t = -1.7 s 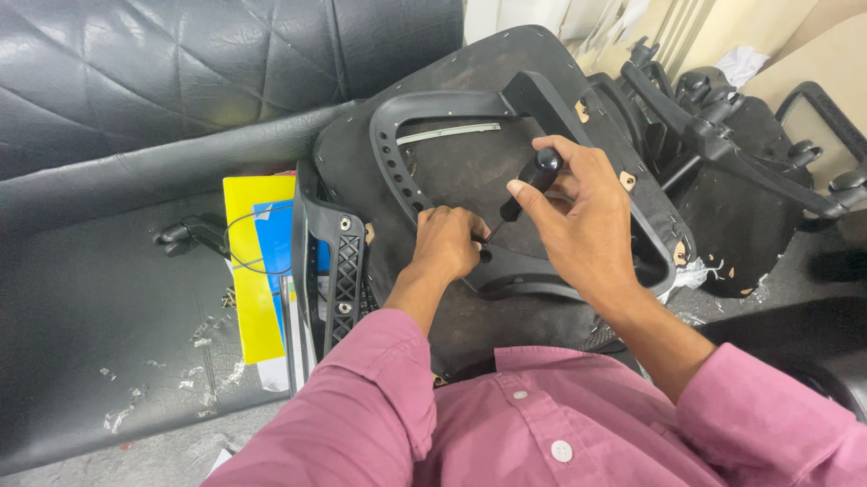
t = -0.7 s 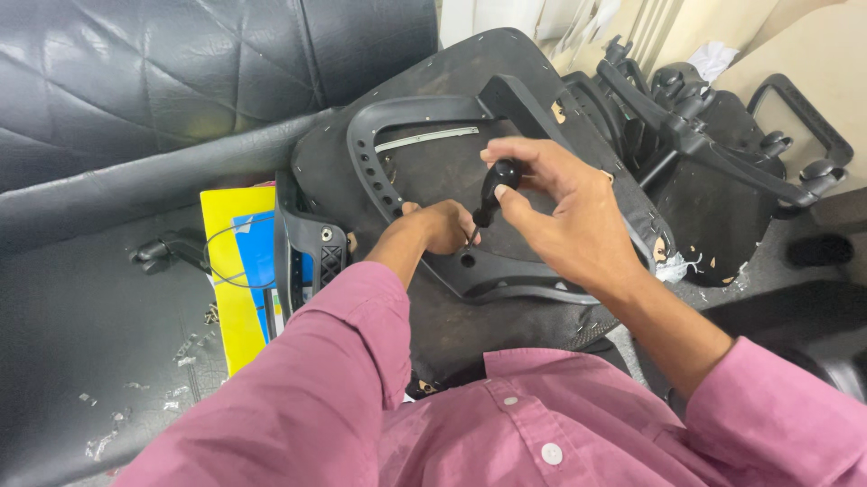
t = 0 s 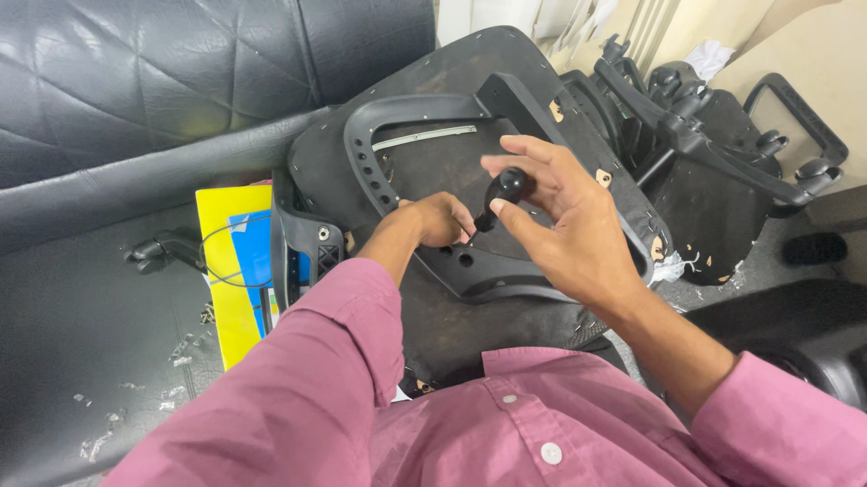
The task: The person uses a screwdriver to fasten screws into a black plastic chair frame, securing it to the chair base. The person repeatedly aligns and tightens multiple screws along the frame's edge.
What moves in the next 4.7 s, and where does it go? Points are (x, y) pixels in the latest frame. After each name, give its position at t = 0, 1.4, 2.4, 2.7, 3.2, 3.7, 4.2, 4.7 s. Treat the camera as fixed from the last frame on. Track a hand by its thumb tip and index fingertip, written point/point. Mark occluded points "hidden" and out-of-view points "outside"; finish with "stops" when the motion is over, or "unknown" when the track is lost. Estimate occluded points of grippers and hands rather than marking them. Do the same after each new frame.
black-handled screwdriver: (496, 203) (535, 194) (553, 202) (561, 206) (565, 210) (565, 212) (563, 216) (527, 201)
left hand: (456, 234)/(473, 239) (468, 253)/(472, 243) (457, 244)/(463, 240) stops
right hand: (495, 208)/(500, 157) (544, 182)/(571, 134) (572, 180)/(601, 147) (593, 179)/(624, 158) (603, 183)/(632, 168) (600, 186)/(629, 170) (599, 188)/(627, 173) (540, 193)/(571, 151)

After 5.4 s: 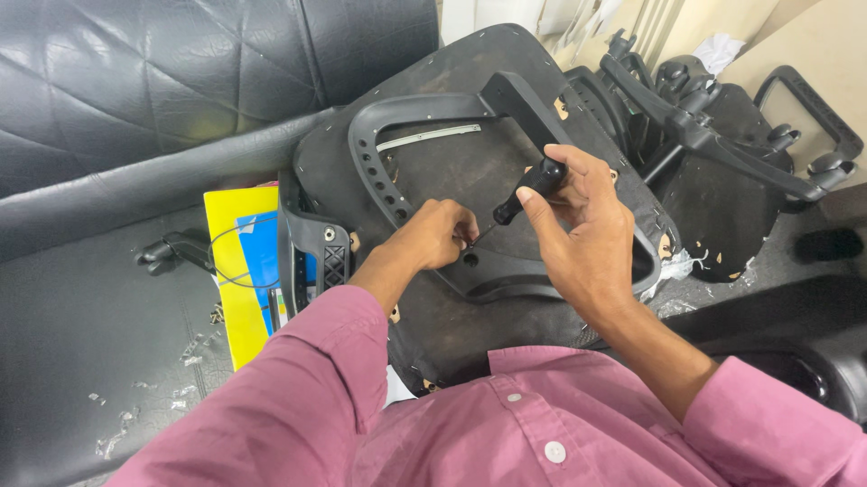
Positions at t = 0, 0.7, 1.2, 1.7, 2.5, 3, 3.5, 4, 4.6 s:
black-handled screwdriver: (519, 200) (557, 179) (654, 162) (582, 157) (400, 141) (390, 144) stops
left hand: (456, 242)/(473, 238) (493, 234)/(494, 223) (539, 225)/(543, 202) (446, 208)/(441, 192) (387, 199)/(372, 205) stops
right hand: (524, 196)/(552, 150) (576, 166)/(614, 122) (680, 147)/(729, 120) (601, 144)/(643, 103) (400, 130)/(407, 74) (388, 138)/(390, 80) (386, 133)/(388, 76) (381, 140)/(382, 83) (380, 140)/(381, 83)

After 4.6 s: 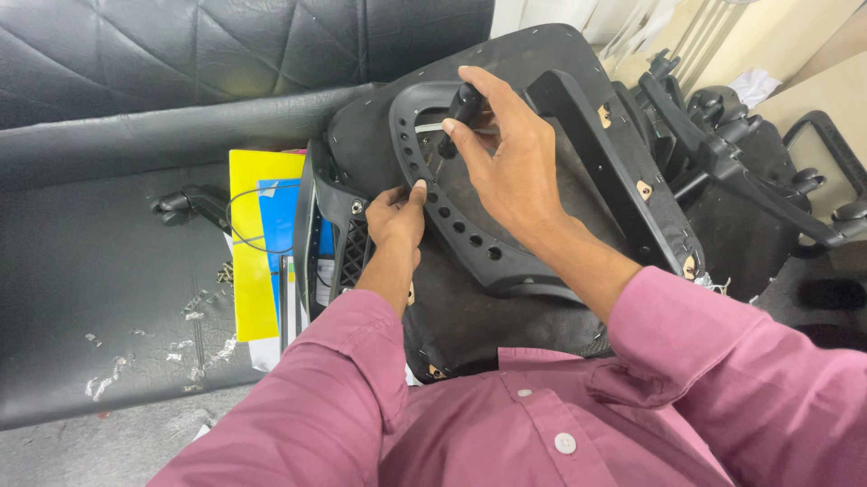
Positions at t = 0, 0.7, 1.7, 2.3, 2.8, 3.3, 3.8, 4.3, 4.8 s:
black-handled screwdriver: (454, 134) (452, 134) (455, 132) (454, 134) (443, 125) (437, 116) (451, 108) (511, 149) (514, 169)
left hand: (423, 187)/(404, 190) (423, 187)/(404, 190) (426, 189)/(403, 189) (426, 189)/(403, 189) (426, 188)/(400, 187) (436, 167)/(436, 157) (428, 171)/(429, 150) (419, 186)/(397, 190) (460, 182)/(457, 192)
right hand: (449, 126)/(464, 69) (447, 124)/(462, 67) (449, 125)/(465, 67) (448, 126)/(462, 68) (445, 106)/(437, 50) (439, 100)/(427, 54) (453, 76)/(453, 29) (563, 119)/(576, 102) (571, 150)/(576, 143)

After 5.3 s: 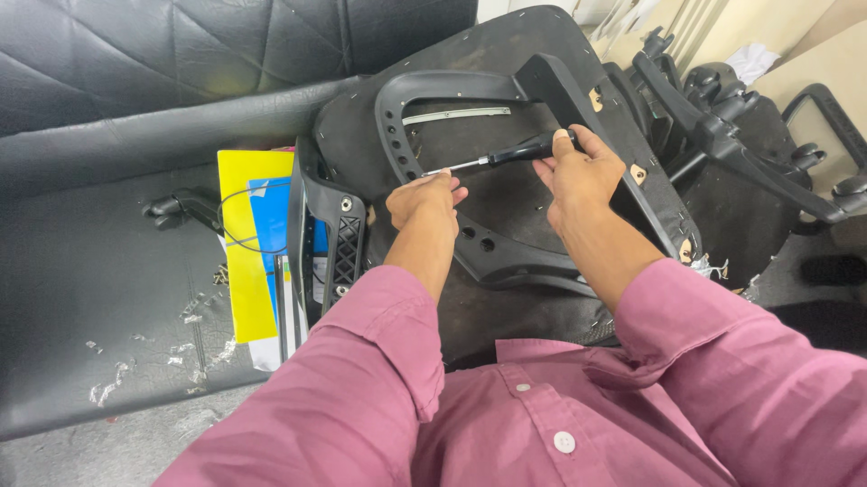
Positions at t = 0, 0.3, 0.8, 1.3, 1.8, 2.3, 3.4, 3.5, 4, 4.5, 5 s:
black-handled screwdriver: (501, 157) (504, 158) (504, 155) (499, 139) (480, 123) (471, 107) (474, 207) (477, 210) (476, 216) (477, 220) (471, 222)
left hand: (445, 174)/(447, 177) (447, 173)/(450, 178) (448, 173)/(450, 176) (447, 167)/(449, 171) (438, 167)/(442, 169) (434, 175)/(434, 173) (412, 165)/(402, 185) (412, 165)/(399, 184) (426, 182)/(425, 172) (424, 179)/(419, 164) (419, 187)/(414, 174)
right hand: (560, 136)/(566, 128) (561, 137)/(567, 129) (561, 133)/(569, 123) (554, 110)/(565, 93) (513, 94)/(521, 61) (503, 80)/(514, 39) (432, 132)/(440, 160) (434, 135)/(441, 162) (443, 142)/(445, 165) stops

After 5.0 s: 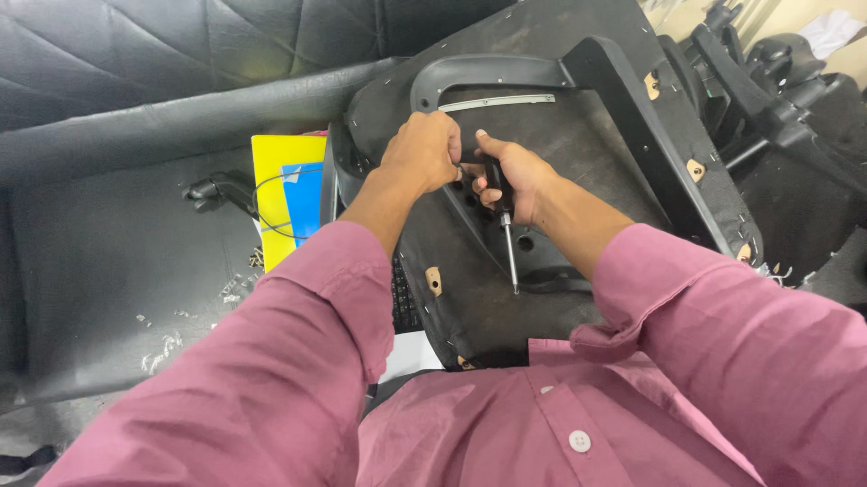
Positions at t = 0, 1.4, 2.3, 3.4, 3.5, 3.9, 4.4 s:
left hand: (452, 177)/(448, 163) (467, 165)/(470, 148) (465, 168)/(471, 151) (454, 178)/(462, 157) (449, 172)/(455, 153) (440, 168)/(447, 161) (443, 171)/(449, 167)

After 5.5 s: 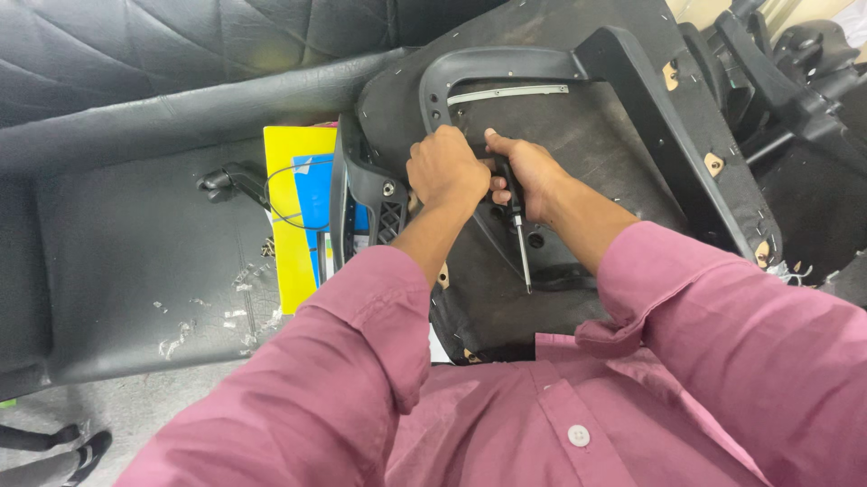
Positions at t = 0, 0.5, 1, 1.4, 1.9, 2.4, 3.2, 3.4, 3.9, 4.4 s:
black-handled screwdriver: (516, 214) (515, 214) (519, 215) (518, 216) (523, 223) (526, 225) (610, 219) (656, 230) (647, 229) (518, 168)
left hand: (491, 167)/(459, 157) (484, 156)/(461, 138) (482, 148)/(471, 141) (478, 172)/(463, 145) (474, 155)/(474, 144) (482, 165)/(484, 157) (543, 152)/(530, 165) (565, 175)/(552, 182) (532, 170)/(534, 172) (421, 99)/(403, 73)
right hand: (488, 131)/(487, 151) (490, 132)/(487, 154) (493, 131)/(490, 155) (497, 133)/(496, 153) (502, 140)/(500, 160) (506, 143)/(501, 162) (586, 123)/(590, 140) (625, 135)/(632, 147) (623, 135)/(624, 152) (495, 104)/(497, 105)

